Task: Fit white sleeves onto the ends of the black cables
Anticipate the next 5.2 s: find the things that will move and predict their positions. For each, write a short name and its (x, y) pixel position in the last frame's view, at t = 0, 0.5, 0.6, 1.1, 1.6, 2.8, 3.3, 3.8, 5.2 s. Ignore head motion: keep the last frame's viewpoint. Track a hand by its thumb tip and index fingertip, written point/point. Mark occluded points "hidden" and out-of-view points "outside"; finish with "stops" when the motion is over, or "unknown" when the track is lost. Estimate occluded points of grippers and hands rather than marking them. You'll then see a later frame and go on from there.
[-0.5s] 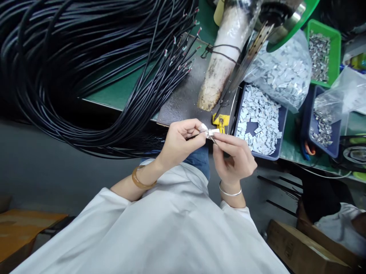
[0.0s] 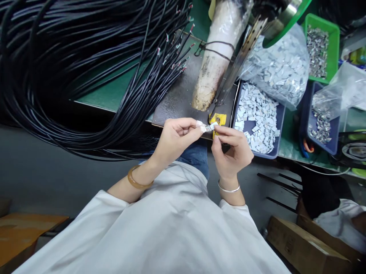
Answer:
black cable: hidden hidden hidden hidden hidden hidden hidden (149, 109) (196, 136)
left hand: (213, 130)/(206, 135) (207, 126)/(206, 133) (207, 124)/(206, 132) (208, 124)/(206, 130) (207, 128)/(204, 134) (206, 128)/(206, 136) (180, 121)/(183, 122) (152, 111)/(157, 104) (212, 137)/(207, 140)
right hand: (213, 138)/(215, 139) (212, 137)/(214, 138) (214, 136)/(215, 137) (213, 137)/(214, 137) (214, 137)/(214, 137) (214, 136)/(215, 137) (257, 124)/(259, 127) (253, 126)/(257, 127) (212, 136)/(210, 138)

